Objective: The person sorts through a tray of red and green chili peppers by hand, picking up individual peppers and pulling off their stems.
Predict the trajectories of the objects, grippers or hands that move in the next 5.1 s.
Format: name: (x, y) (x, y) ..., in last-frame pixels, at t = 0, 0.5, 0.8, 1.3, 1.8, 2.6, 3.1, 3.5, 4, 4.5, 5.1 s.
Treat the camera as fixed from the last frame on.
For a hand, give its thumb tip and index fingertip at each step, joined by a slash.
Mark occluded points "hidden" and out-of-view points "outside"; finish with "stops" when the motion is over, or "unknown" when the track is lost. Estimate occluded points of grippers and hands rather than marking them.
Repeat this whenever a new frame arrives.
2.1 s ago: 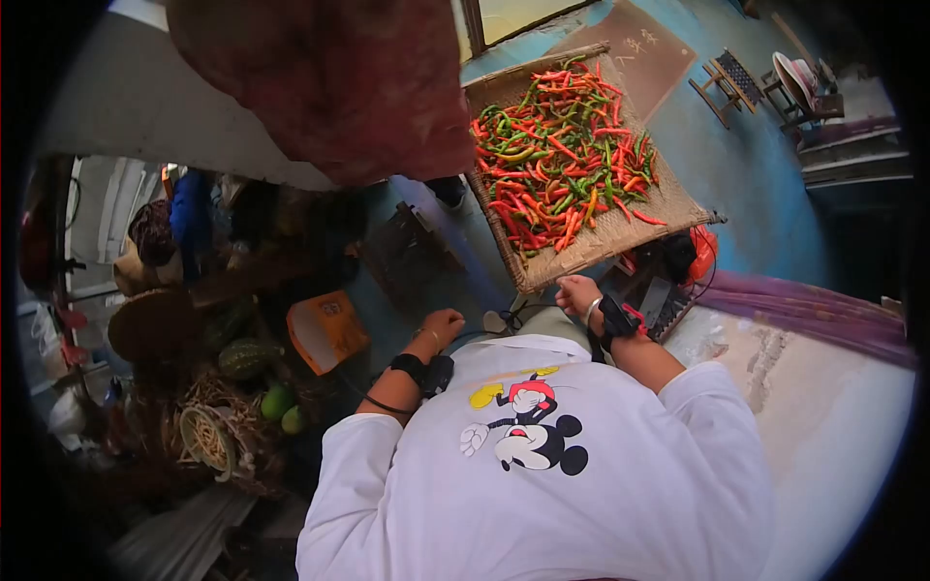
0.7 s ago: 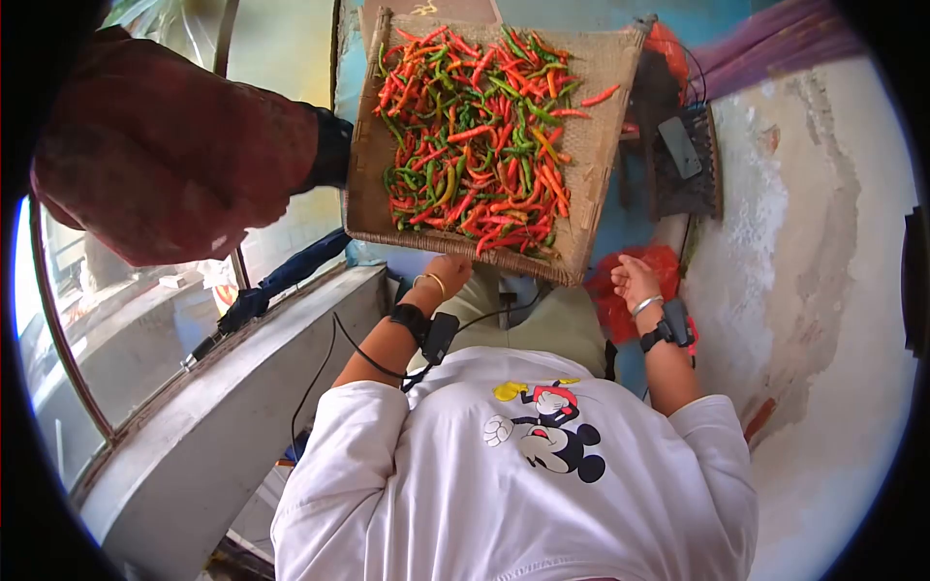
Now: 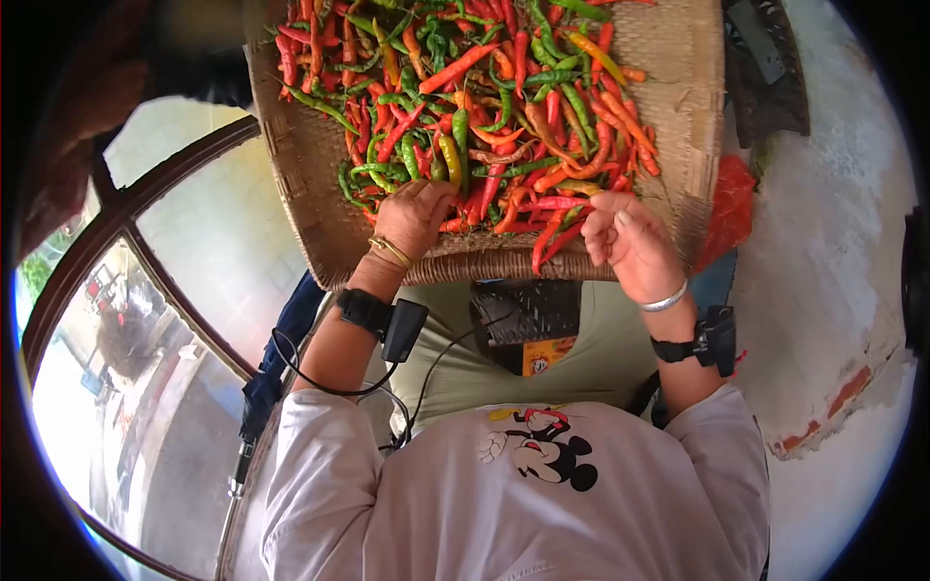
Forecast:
left hand: (449, 199)/(449, 192) (442, 194)/(443, 185) (457, 217)/(458, 211) (457, 225)/(451, 213) (456, 234)/(450, 225) (457, 231)/(448, 220) (507, 239)/(504, 221) (555, 247)/(557, 233) (602, 337)/(616, 323) (636, 333)/(639, 328) (654, 342)/(662, 336)
right hand: (625, 214)/(596, 201) (723, 137)/(711, 112) (632, 256)/(631, 230) (553, 295)/(555, 279) (567, 272)/(565, 256) (654, 394)/(649, 386) (543, 168)/(551, 146) (561, 167)/(565, 148) (617, 219)/(621, 203) (657, 307)/(666, 296) (510, 533)/(502, 517)

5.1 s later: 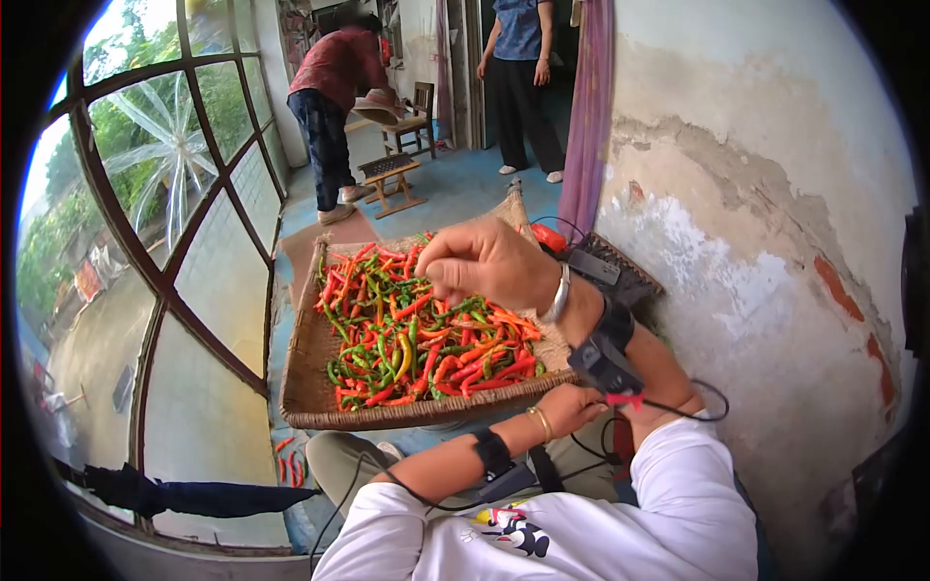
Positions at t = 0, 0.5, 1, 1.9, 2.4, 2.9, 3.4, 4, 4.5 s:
brownish-orange chili pepper: hidden hidden (461, 322) (446, 295) (448, 319) (468, 216) (478, 217) stops
left hand: (602, 408)/(606, 401) (510, 376)/(507, 361) (465, 334)/(465, 328) (447, 312)/(447, 305) (437, 304)/(446, 317) (437, 303)/(445, 312) (463, 331)/(462, 327) (462, 311)/(468, 311) (442, 302)/(453, 304)
right hand: (430, 272)/(422, 277) (497, 274)/(494, 284) (471, 328)/(471, 323) (492, 270)/(469, 285) (454, 320)/(457, 331) (496, 241)/(484, 249) (483, 329)/(490, 318) (468, 308)/(459, 299) (457, 315)/(451, 296)

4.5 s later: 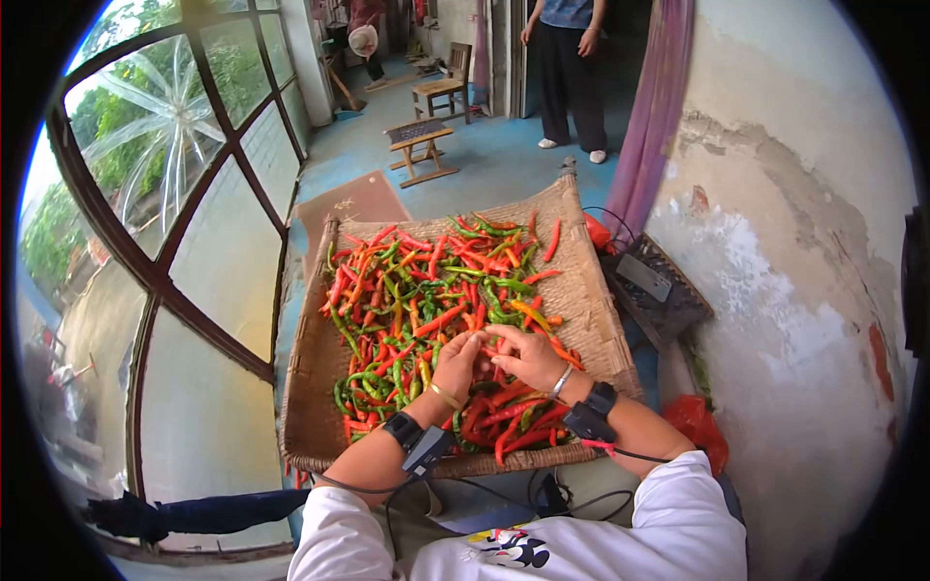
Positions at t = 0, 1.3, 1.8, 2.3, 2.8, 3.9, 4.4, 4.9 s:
yellow-orange chili pepper: (530, 314) (530, 314) (530, 314) (530, 314) (530, 314) (497, 328) (538, 302) (530, 260)
small red chili pepper: (490, 350) (527, 229) (527, 229) (527, 229) hidden hidden hidden hidden
orange-red chili pepper: hidden hidden (529, 366) (510, 352) (537, 265) hidden hidden hidden
left hand: (477, 334)/(490, 337) (498, 361)/(496, 353) (505, 372)/(504, 361) (509, 365)/(512, 359) (489, 343)/(495, 343) (476, 333)/(471, 314) (487, 342)/(490, 333) (498, 360)/(500, 352)
right hand: (496, 359)/(489, 331) (525, 358)/(529, 344) (525, 346)/(525, 325) (513, 332)/(514, 344) (578, 266)/(568, 268) (513, 337)/(515, 330) (557, 290)/(550, 294) (542, 350)/(551, 340)

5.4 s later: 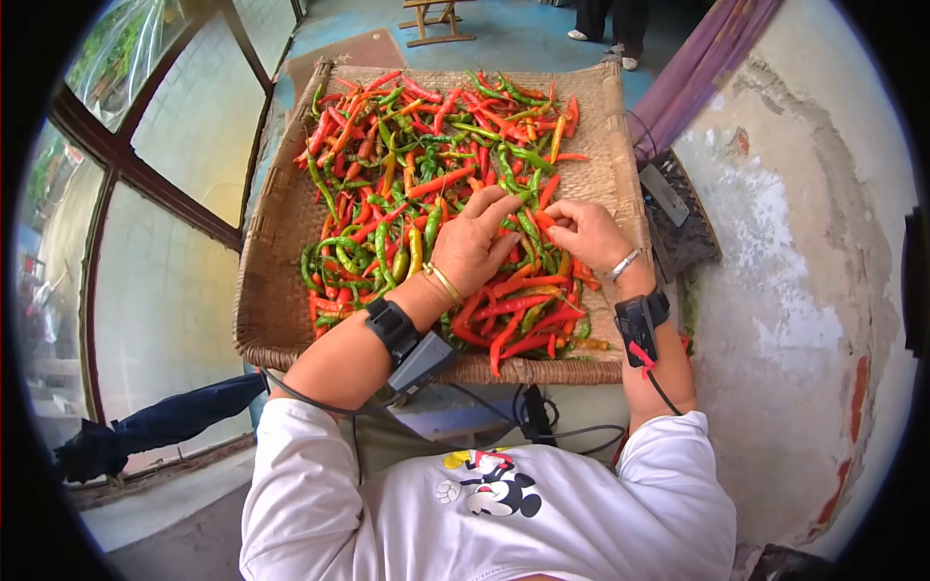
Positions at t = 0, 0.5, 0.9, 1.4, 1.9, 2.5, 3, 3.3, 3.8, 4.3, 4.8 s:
long orange chili pepper: (546, 222) (574, 234) (569, 141) stops
orange-red chili pepper: hidden hidden hidden hidden (567, 255) (525, 239) (500, 220) (493, 203) (548, 145) hidden hidden
left hand: (509, 236)/(516, 202) (504, 210)/(513, 228) (504, 216)/(510, 230) (516, 240)/(513, 247) (518, 248)/(517, 246) (533, 261)/(531, 269) (505, 217)/(507, 229) (495, 207)/(501, 227) (494, 208)/(507, 234) (506, 245)/(503, 237) (507, 255)/(505, 246)
right hand: (552, 231)/(547, 222) (557, 213)/(550, 223) (568, 201)/(570, 192) (577, 255)/(587, 245) (578, 260)/(582, 253) (534, 235)/(521, 221) (516, 235)/(516, 227) (516, 235)/(524, 241) (581, 176)/(562, 173) (528, 264)/(528, 246) (531, 258)/(528, 240)

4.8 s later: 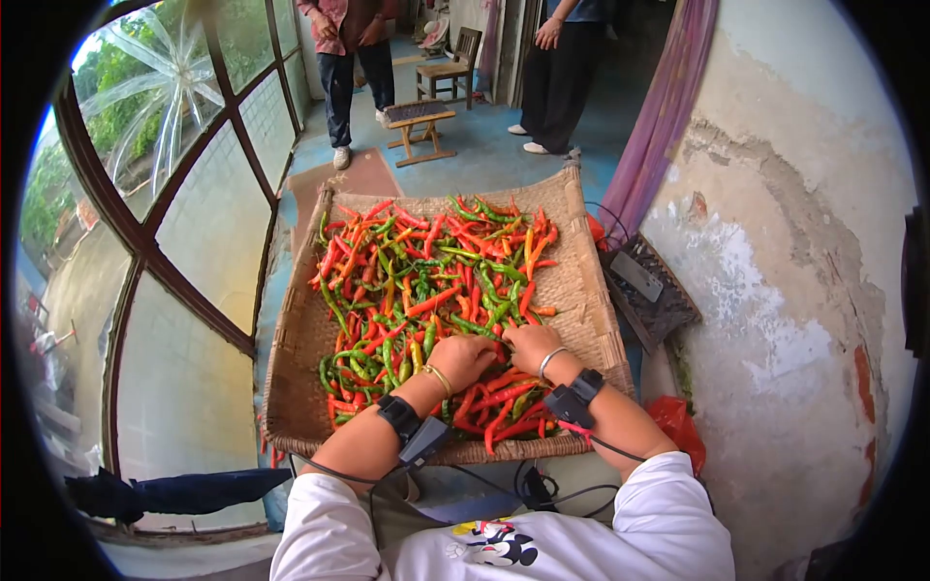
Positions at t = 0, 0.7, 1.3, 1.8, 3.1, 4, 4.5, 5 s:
wrinkled orange chili pepper: hidden (523, 348) (484, 328) (476, 323) hidden hidden hidden hidden
long red chili pepper: hidden hidden hidden hidden (532, 346) (528, 281) hidden hidden
left hand: (491, 355)/(490, 348) (510, 361)/(510, 339) (467, 308)/(477, 316) (445, 302)/(458, 309) (496, 349)/(497, 326) (510, 367)/(505, 362) (467, 410)/(446, 406) (418, 476)/(381, 456)
right hand: (514, 356)/(511, 341) (522, 332)/(514, 327) (504, 333)/(499, 328) (493, 349)/(495, 353) (523, 338)/(527, 345) (529, 296)/(526, 309) (531, 313)/(534, 310) (531, 323)/(534, 322)

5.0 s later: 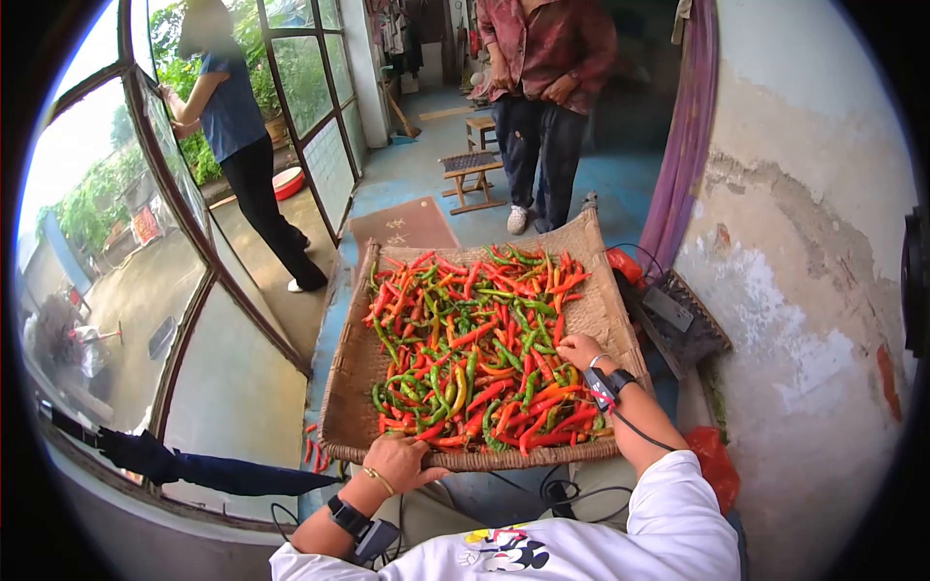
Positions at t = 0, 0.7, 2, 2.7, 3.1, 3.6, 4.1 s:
plump orange-red chili pepper: hidden hidden hidden (530, 336) (533, 348) (548, 330) (551, 328)
left hand: (447, 473)/(417, 456) (455, 459)/(423, 448) (490, 350)/(489, 343) (508, 353)/(509, 351) (509, 362)/(516, 362) (438, 313)/(424, 304) (420, 330)/(411, 312)
right hand: (559, 352)/(563, 352) (563, 340)/(557, 325) (567, 309)/(555, 312) (518, 344)/(510, 350) (535, 335)/(530, 349) (539, 335)/(529, 339) (511, 393)/(510, 383)

